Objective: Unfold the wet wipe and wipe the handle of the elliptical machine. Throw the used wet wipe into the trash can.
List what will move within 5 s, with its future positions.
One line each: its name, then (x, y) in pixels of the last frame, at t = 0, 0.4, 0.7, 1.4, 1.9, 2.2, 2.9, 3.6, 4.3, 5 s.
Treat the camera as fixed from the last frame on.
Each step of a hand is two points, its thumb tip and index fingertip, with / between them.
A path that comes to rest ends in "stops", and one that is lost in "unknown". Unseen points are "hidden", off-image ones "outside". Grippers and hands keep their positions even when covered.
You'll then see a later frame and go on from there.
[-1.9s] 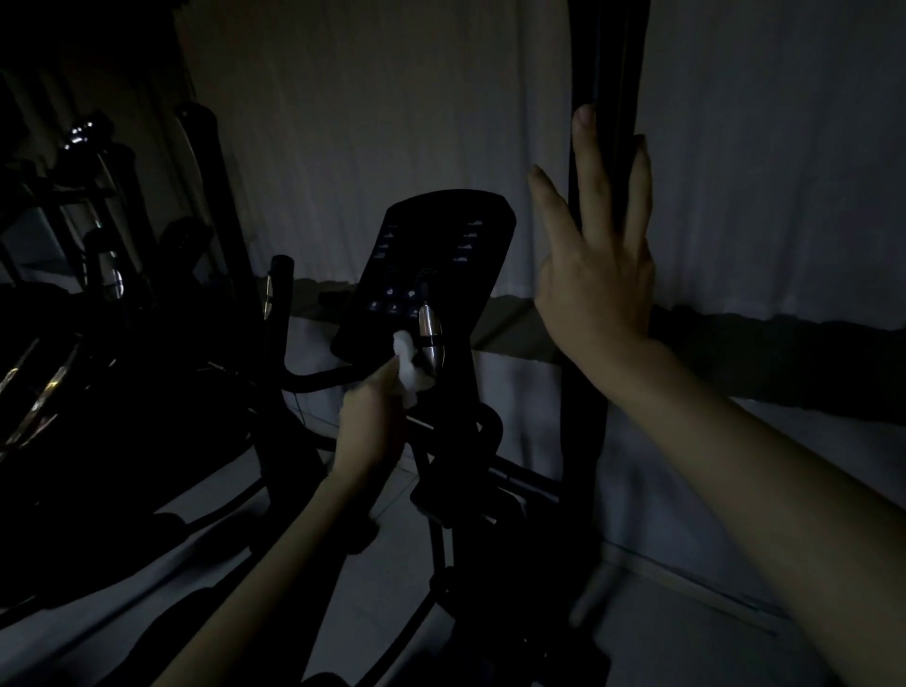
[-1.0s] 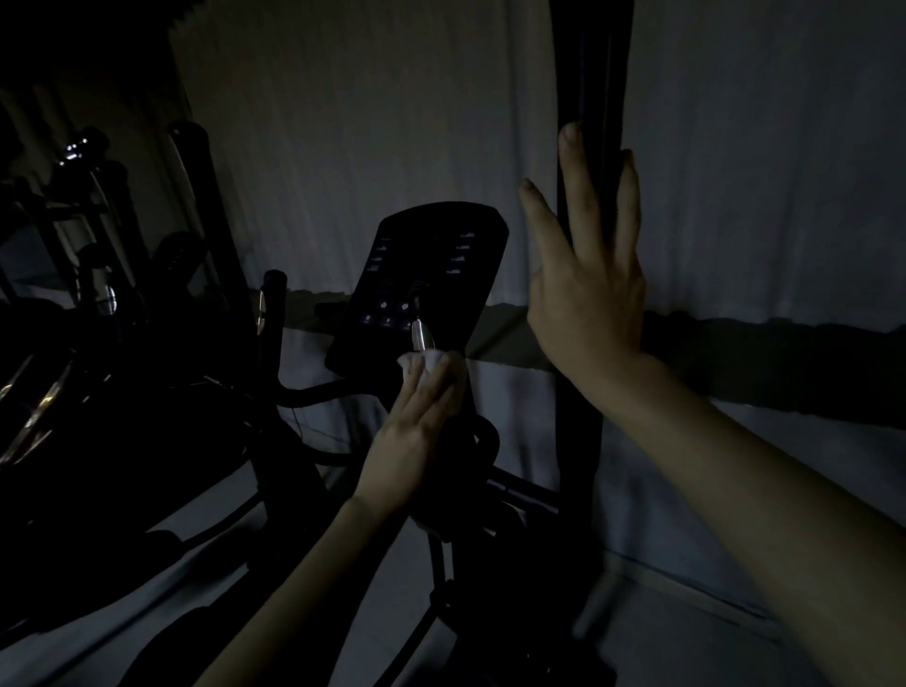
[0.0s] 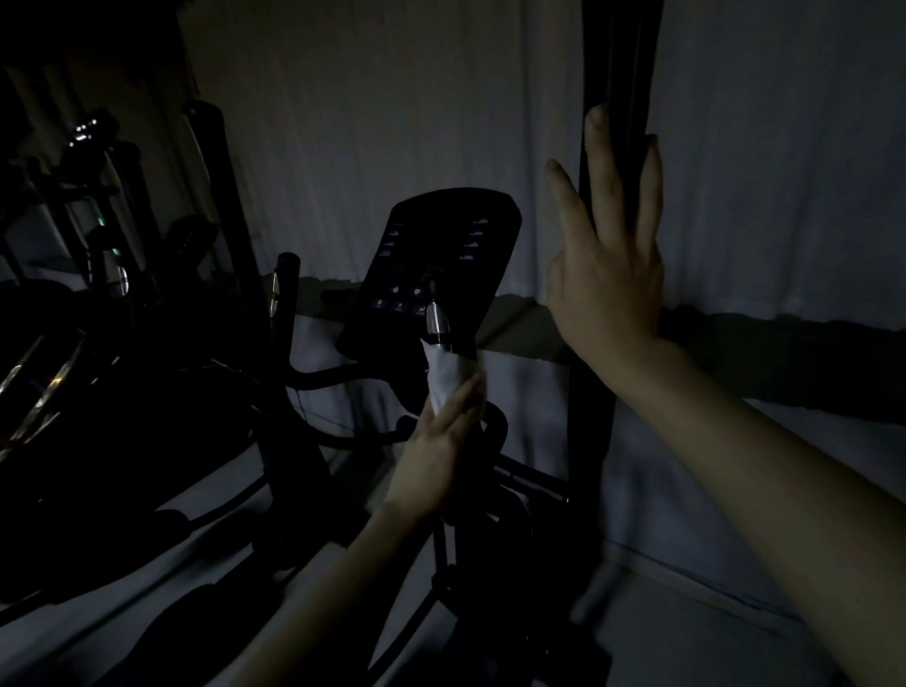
white wet wipe: (450, 375) (427, 321) (447, 392) (425, 436) (432, 483) (443, 513) outside outside hidden hidden
left hand: (484, 432)/(490, 394) (425, 352)/(452, 307) (466, 442)/(470, 380) (412, 450)/(430, 431) (399, 465)/(430, 467) (408, 503)/(414, 482) outside/(132, 659) outside unknown
right hand: (600, 234)/(553, 158) (596, 239)/(552, 161) (601, 239)/(555, 159) (473, 401)/(457, 378) (472, 458)/(461, 453) (467, 486)/(463, 492) (213, 660)/(194, 675) outside unknown

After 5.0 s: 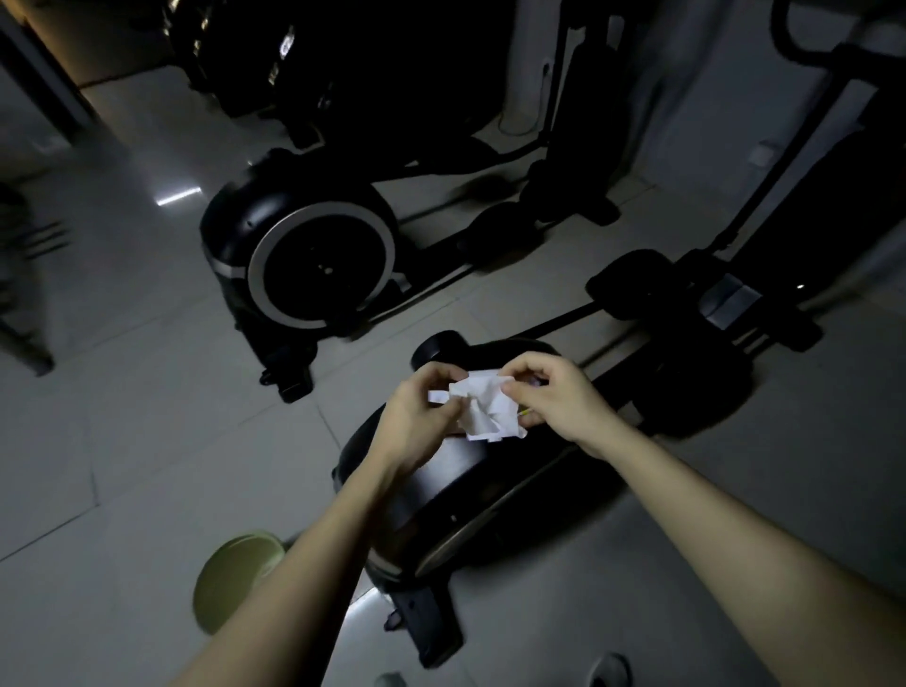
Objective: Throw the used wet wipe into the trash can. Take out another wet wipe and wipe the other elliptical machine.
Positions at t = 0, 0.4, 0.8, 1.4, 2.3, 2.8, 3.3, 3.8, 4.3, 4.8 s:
white wet wipe: (486, 405) (323, 467) (246, 526) (216, 564) hidden hidden hidden hidden hidden hidden
left hand: (461, 402)/(468, 386) (308, 466)/(303, 459) (237, 532)/(232, 527) (199, 580)/(197, 564) (299, 420)/(295, 398) (457, 406)/(452, 382) (435, 409)/(436, 387) (437, 386)/(441, 371) (452, 367)/(454, 367) (479, 383)/(478, 378)
right hand: (506, 385)/(500, 384) (345, 452)/(335, 453) (269, 522)/(270, 522) (240, 556)/(233, 550) (352, 408)/(344, 402) (544, 381)/(537, 374) (518, 399)/(519, 394) (486, 390)/(501, 388) (490, 382)/(499, 383) (513, 387)/(515, 389)

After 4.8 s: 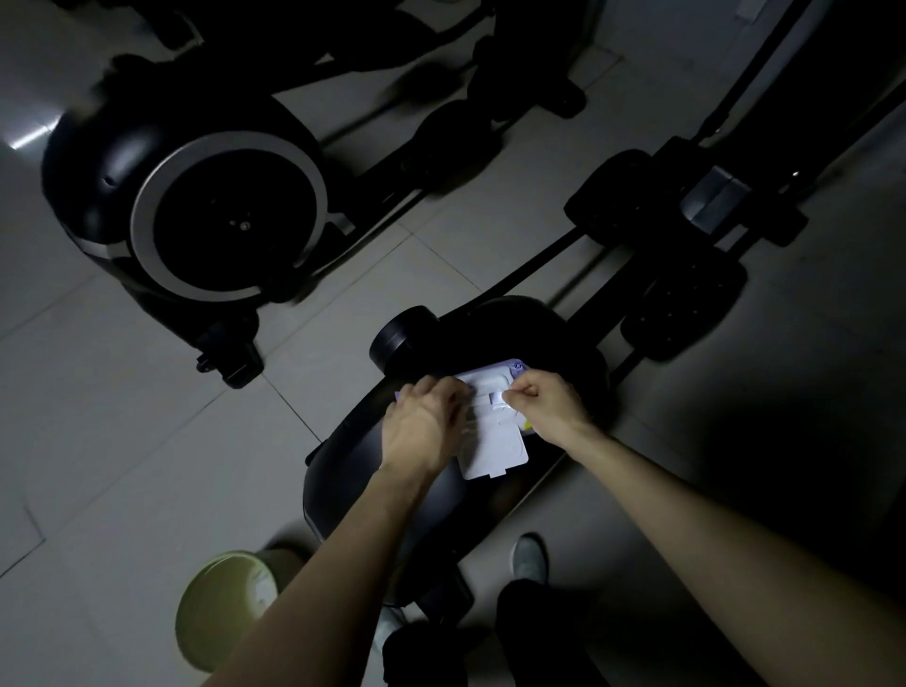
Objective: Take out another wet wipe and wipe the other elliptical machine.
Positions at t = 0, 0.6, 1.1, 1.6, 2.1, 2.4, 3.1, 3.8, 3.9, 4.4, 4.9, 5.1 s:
white wet wipe: hidden hidden (478, 397) (464, 383) (411, 316) (460, 282) (463, 134) (240, 235) (182, 273) outside outside outside
left hand: (462, 404)/(460, 393) (474, 389)/(467, 393) (453, 414)/(450, 379) (430, 364)/(432, 348) (411, 264)/(404, 272) (415, 170)/(395, 187) (412, 124)/(397, 18) (90, 148)/(101, 176) (12, 187)/(35, 219) outside outside outside
right hand: (506, 396)/(510, 402) (507, 396)/(512, 401) (507, 394)/(514, 400) (518, 388)/(518, 393) (494, 328)/(495, 305) (472, 237)/(487, 192) outside/(488, 16) (297, 110)/(337, 164) (241, 141)/(279, 195) outside outside outside

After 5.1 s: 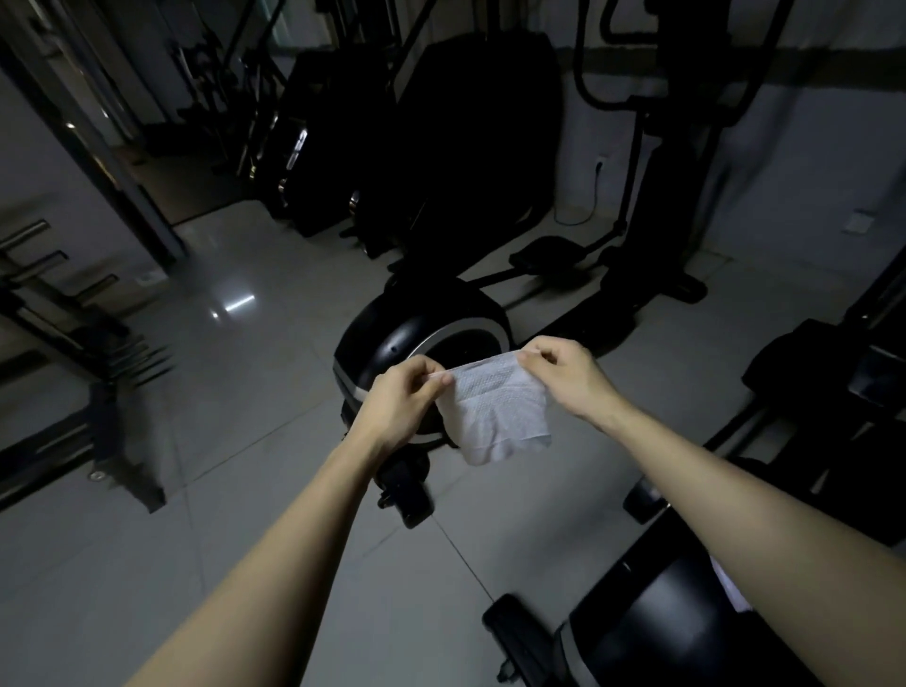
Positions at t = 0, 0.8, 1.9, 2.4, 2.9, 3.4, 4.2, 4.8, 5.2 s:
white wet wipe: (494, 407) (533, 245) (815, 84) (901, 26) outside outside outside outside outside
left hand: (450, 370)/(446, 383) (511, 212)/(510, 218) (810, 46)/(807, 48) outside outside outside outside outside outside
right hand: (520, 354)/(533, 375) (569, 222)/(565, 232) (883, 47)/(873, 62) outside outside outside outside outside outside

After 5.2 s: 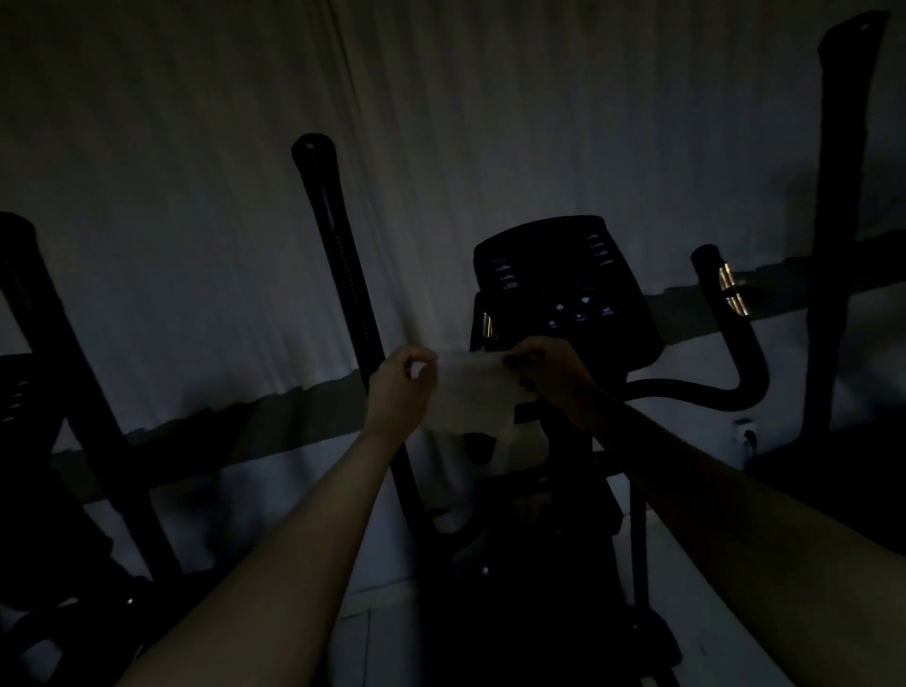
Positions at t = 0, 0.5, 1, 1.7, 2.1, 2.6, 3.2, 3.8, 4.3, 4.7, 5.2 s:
white wet wipe: (473, 394) (493, 352) (503, 351) (505, 352) (505, 343) (508, 341) (508, 325) (504, 333) (497, 365) (500, 358) (487, 358)
left hand: (428, 366)/(432, 364) (477, 347)/(469, 348) (507, 331)/(485, 333) (499, 355)/(475, 326) (495, 336)/(487, 324) (507, 330)/(493, 324) (504, 310)/(501, 323) (506, 326)/(500, 336) (502, 369)/(493, 367) (498, 365)/(495, 366) (478, 360)/(488, 353)
right hand: (509, 362)/(511, 367) (526, 318)/(525, 325) (524, 339)/(523, 341) (551, 385)/(544, 374) (558, 390)/(551, 381) (537, 393)/(531, 387) (545, 378)/(541, 376) (544, 400)/(538, 397) (544, 407)/(539, 401) (540, 406)/(536, 401) (535, 420)/(531, 414)

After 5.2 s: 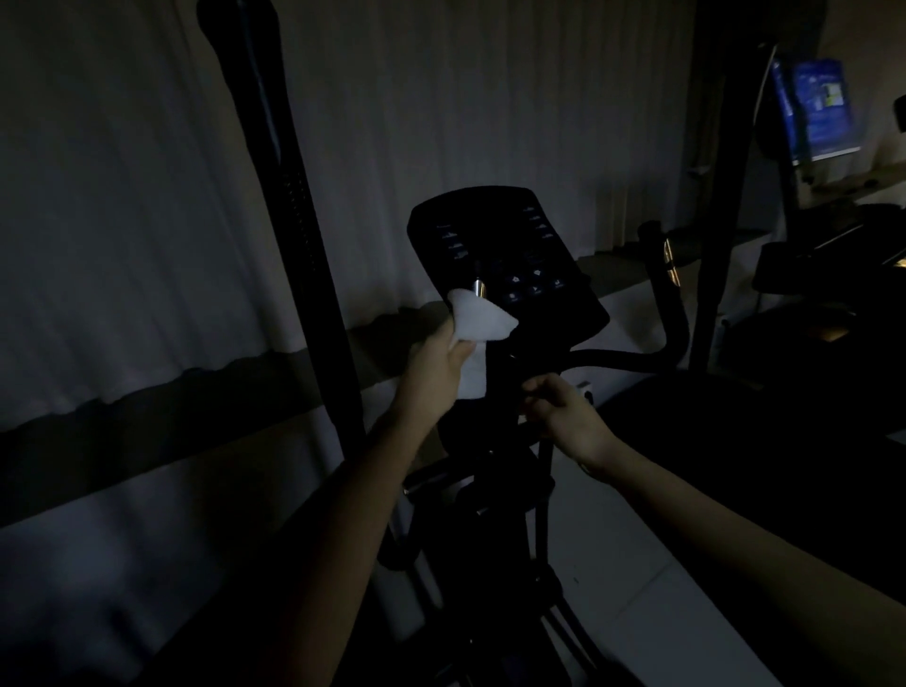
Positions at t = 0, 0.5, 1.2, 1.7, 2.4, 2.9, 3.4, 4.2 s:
white wet wipe: (477, 334) (479, 354) (474, 397) (456, 374) (398, 345) (336, 267) (289, 147) (291, 230)
left hand: (470, 337)/(472, 329) (480, 361)/(473, 334) (459, 380)/(474, 363) (441, 357)/(430, 354) (371, 345)/(386, 330) (249, 309)/(266, 275) (251, 248)/(259, 202) (247, 286)/(248, 239)
right hand: (530, 400)/(524, 394) (530, 412)/(524, 405) (485, 391)/(479, 370) (483, 363)/(484, 357) (411, 338)/(387, 314) (365, 282)/(340, 249) (316, 175)/(300, 133) (309, 278)/(289, 244)

